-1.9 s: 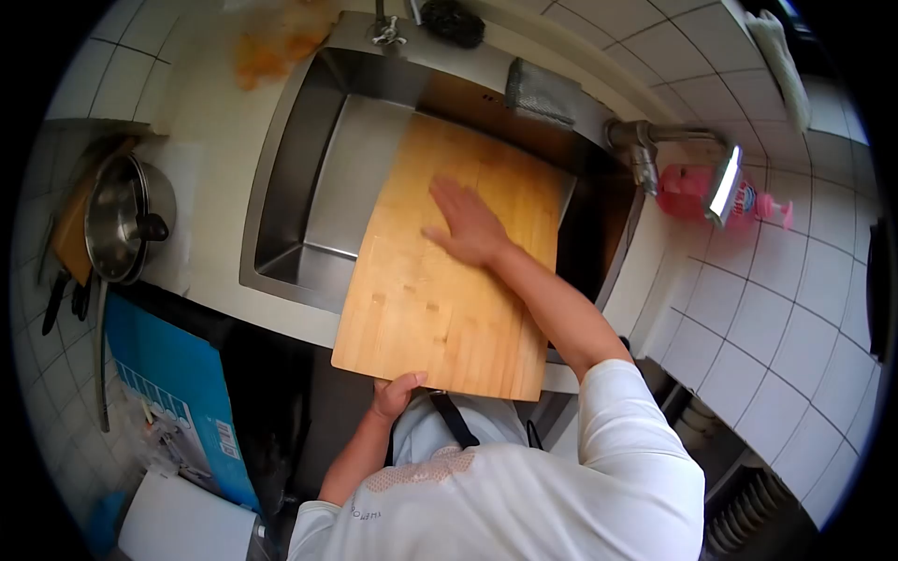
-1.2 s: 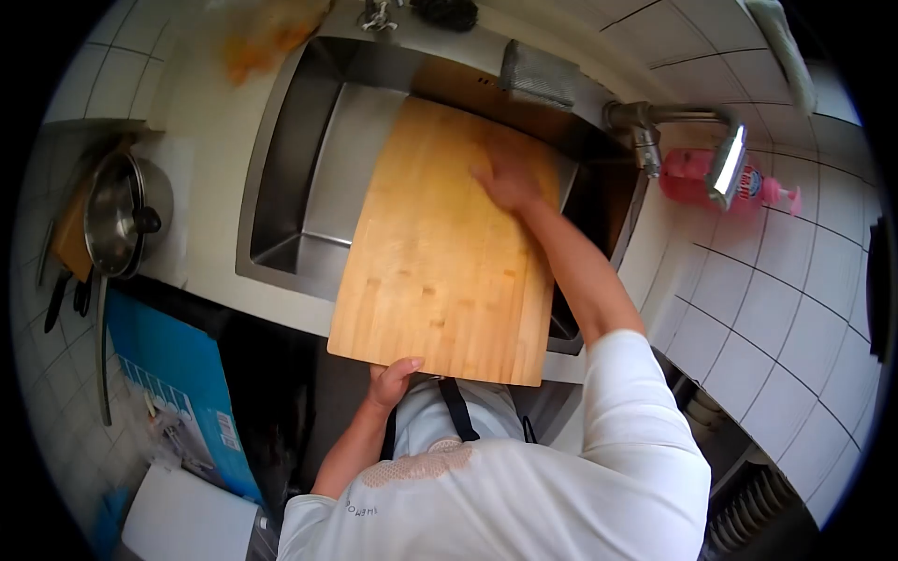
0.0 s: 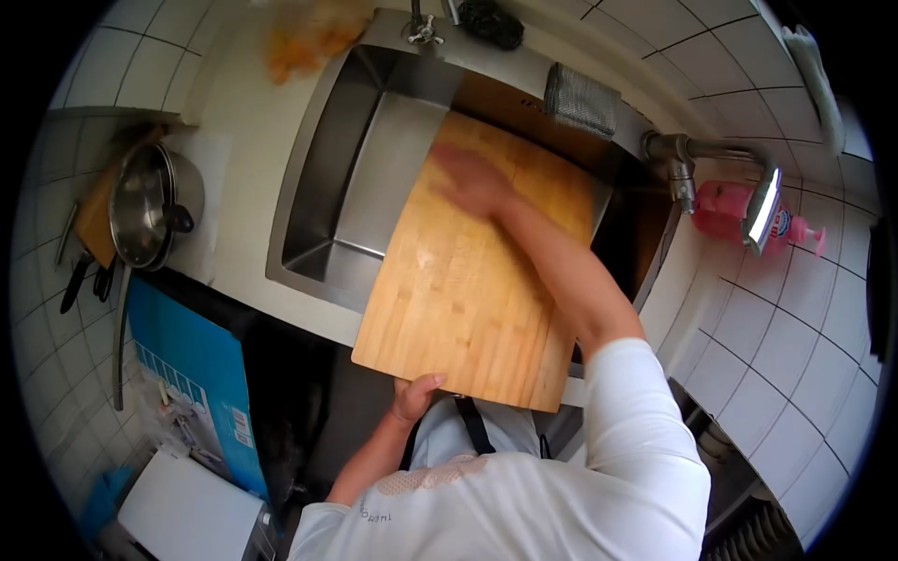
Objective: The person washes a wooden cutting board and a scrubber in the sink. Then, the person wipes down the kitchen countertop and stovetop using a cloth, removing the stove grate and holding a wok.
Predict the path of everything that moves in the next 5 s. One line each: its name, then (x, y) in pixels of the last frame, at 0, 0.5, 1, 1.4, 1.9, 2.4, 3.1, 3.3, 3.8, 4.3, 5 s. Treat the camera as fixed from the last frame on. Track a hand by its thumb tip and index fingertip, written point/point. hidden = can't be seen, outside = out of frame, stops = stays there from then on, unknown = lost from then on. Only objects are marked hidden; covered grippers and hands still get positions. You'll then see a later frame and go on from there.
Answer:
wooden cutting board: (477, 261) (485, 260) (488, 257) (486, 262) (496, 262) (514, 268) (509, 268) (509, 271) (512, 271) (508, 264) (502, 258)
left hand: (437, 376)/(438, 346) (435, 376)/(438, 349) (432, 376)/(431, 344) (432, 377)/(427, 340) (436, 372)/(428, 336) (451, 365)/(448, 339) (450, 364)/(443, 334) (453, 367)/(444, 335) (455, 366)/(446, 337) (451, 368)/(445, 338) (447, 374)/(443, 344)
right hand: (433, 198)/(428, 156) (538, 257)/(561, 224) (507, 284)/(520, 236) (508, 277)/(527, 230) (523, 281)/(542, 239) (691, 183)/(673, 186) (681, 190)/(680, 194) (682, 189)/(681, 195) (672, 206)/(664, 209) (551, 235)/(548, 221) (536, 202)/(552, 173)

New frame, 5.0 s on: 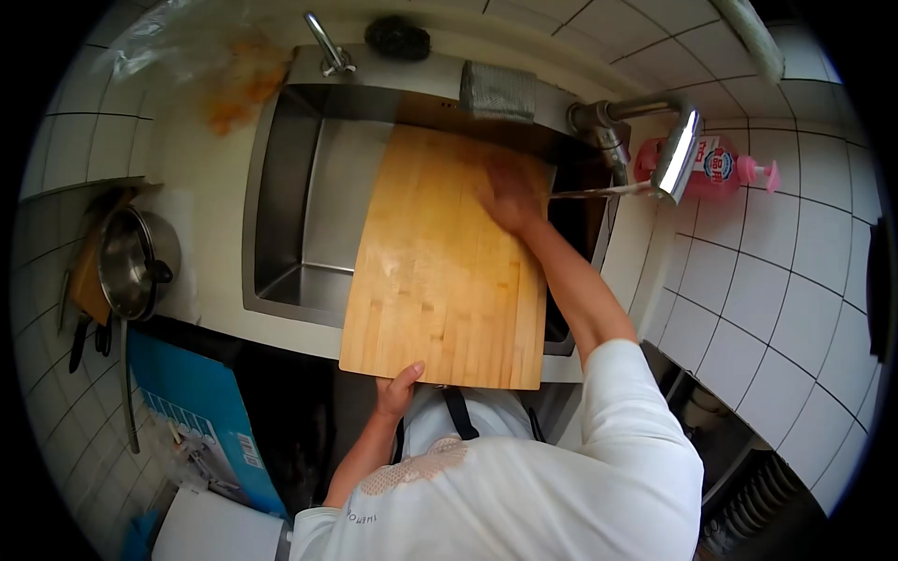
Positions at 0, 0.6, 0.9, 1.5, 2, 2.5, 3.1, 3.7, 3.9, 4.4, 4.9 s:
wooden cutting board: (450, 254) (451, 254) (450, 253) (449, 253) (441, 260) (440, 257) (446, 262) (442, 268) (438, 264) (432, 265) (446, 257)
gray mesh scrubbing cloth: (498, 91) (510, 173) (492, 174) (415, 181) (387, 242) (389, 194) (493, 209) (447, 254) (382, 294) (372, 304) (511, 258)
right hand: (476, 196)/(489, 164) (503, 189)/(489, 167) (487, 187)/(485, 166) (416, 194)/(414, 170) (382, 263)/(374, 229) (389, 214)/(382, 186) (486, 233)/(488, 204) (446, 292)/(437, 259) (389, 326)/(370, 298) (377, 352)/(350, 329) (491, 298)/(493, 267)

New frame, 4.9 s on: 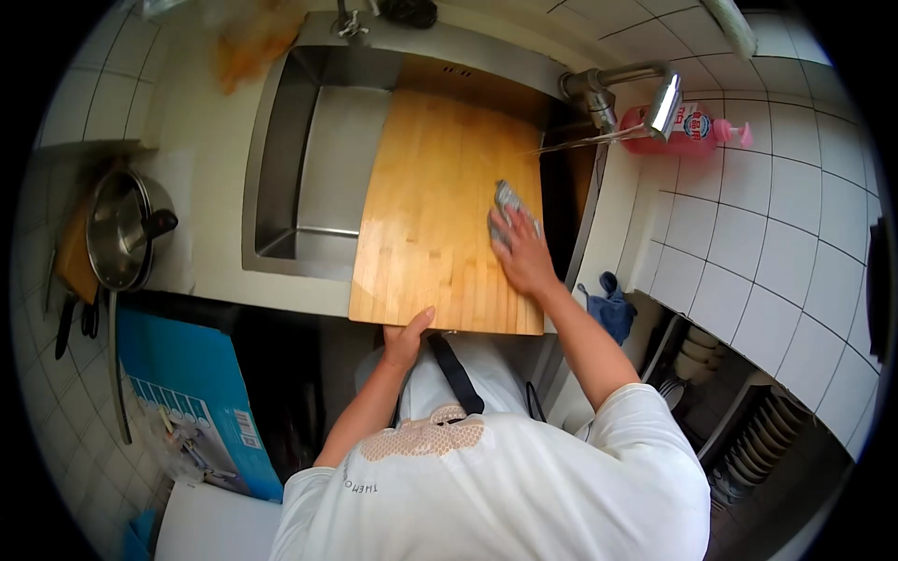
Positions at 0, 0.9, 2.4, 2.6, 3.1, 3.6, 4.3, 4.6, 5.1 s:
wooden cutting board: (450, 208) (468, 237) (573, 266) (567, 267) (543, 267) (501, 239) (443, 213) (459, 215) (530, 243)
gray mesh scrubbing cloth: (508, 213) (520, 167) (546, 178) stops
left hand: (427, 311)/(422, 294) (418, 316)/(406, 269) (555, 287)/(539, 240) (537, 282)/(526, 249) (490, 308)/(457, 237) (413, 289)/(399, 252) (402, 305)/(394, 270) (486, 294)/(463, 250) (505, 303)/(486, 257)
right hand: (493, 247)/(494, 218) (526, 149)/(532, 138) (501, 108)/(490, 88) (534, 107)/(511, 104) (501, 165)/(487, 144) (527, 227)/(493, 196) (522, 157)/(506, 159) (537, 171)/(524, 171) (549, 120)/(525, 121)

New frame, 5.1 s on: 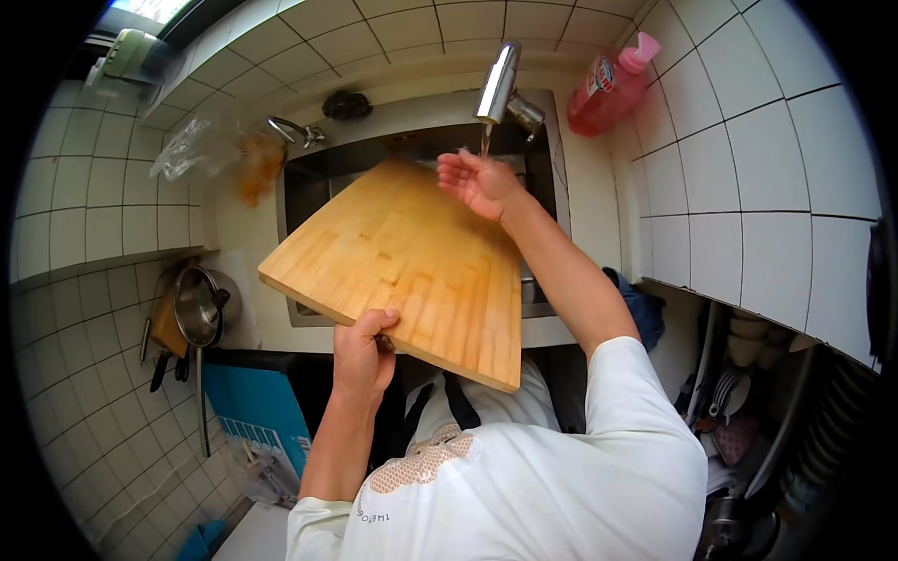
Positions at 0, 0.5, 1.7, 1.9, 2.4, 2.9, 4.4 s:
wooden cutting board: (413, 262) (421, 275) (401, 271) (396, 259) (364, 263) (353, 286) (345, 348)
left hand: (389, 312)/(383, 282) (411, 349)/(402, 304) (353, 325)/(353, 292) (340, 309)/(343, 282) (310, 330)/(314, 297) (311, 347)/(312, 316) (309, 422)/(305, 392)
right hand: (462, 150)/(442, 160) (448, 154)/(443, 153) (453, 187)/(448, 186) (466, 148)/(451, 160) (501, 169)/(504, 167) (501, 161)/(510, 158) (441, 274)/(440, 265)

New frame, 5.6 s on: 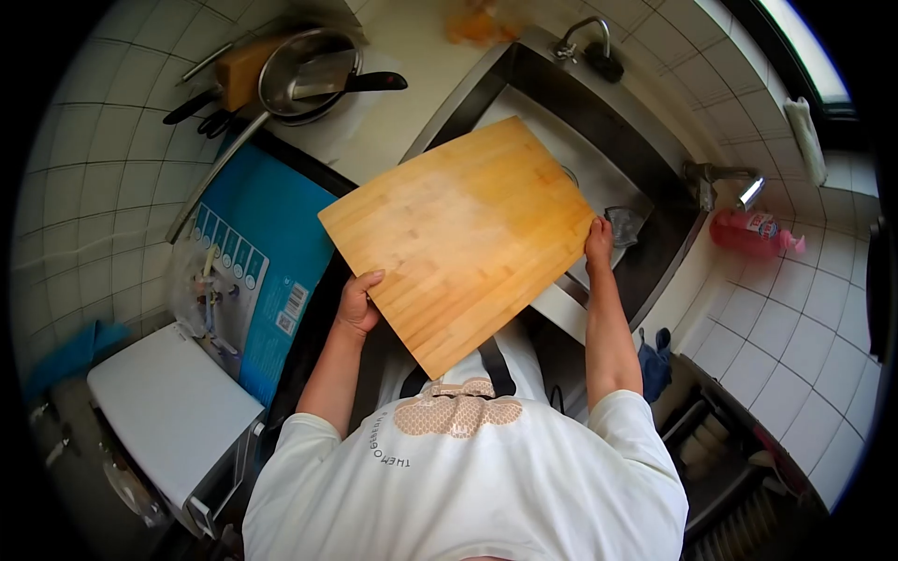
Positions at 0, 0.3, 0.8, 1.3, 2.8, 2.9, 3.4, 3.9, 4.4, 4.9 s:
wooden cutting board: (456, 238) (457, 240) (463, 242) (442, 222) (393, 185) (394, 186) (401, 175) stops
gray mesh scrubbing cloth: (623, 227) (623, 227) (623, 227) (623, 227) (623, 227) (623, 227) (623, 227) (623, 227) (619, 204) (628, 207)
left hand: (378, 274)/(390, 256) (386, 284)/(392, 265) (388, 284)/(392, 265) (343, 272)/(348, 249) (303, 227)/(300, 221) (299, 229)/(294, 227) (295, 239)/(270, 218) (504, 261)/(506, 238) (595, 242)/(592, 229) (628, 208)/(620, 205)
right hand: (596, 219)/(595, 218) (596, 218)/(594, 217) (595, 217)/(595, 216) (588, 212)/(587, 212) (536, 163)/(540, 161) (537, 163)/(542, 160) (558, 198)/(561, 196) (618, 231)/(622, 224) (635, 223)/(629, 227) (632, 227)/(632, 223)

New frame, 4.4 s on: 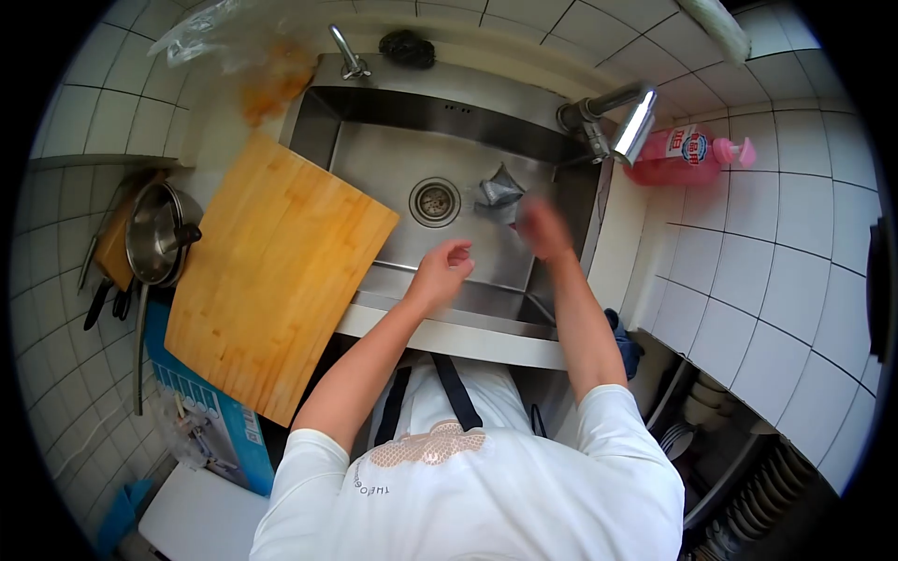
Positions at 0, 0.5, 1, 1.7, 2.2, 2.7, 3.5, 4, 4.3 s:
gray mesh scrubbing cloth: (501, 194) (503, 201) (500, 201) (499, 200) (493, 213) (491, 216) (503, 201) (502, 79) (503, 81)
left hand: (472, 265)/(468, 248) (494, 209)/(491, 204) (484, 226)/(466, 210) (499, 199)/(487, 194) (464, 193)/(471, 196) (466, 213)/(465, 197) (502, 233)/(507, 209) (478, 265)/(483, 243) (454, 275)/(457, 252)
right hand: (528, 206)/(523, 213) (522, 217)/(520, 211) (537, 201)/(528, 191) (509, 226)/(507, 215) (529, 207)/(523, 203) (517, 216)/(517, 208) (501, 200)/(501, 195) (503, 104)/(494, 82) (498, 166)/(495, 155)

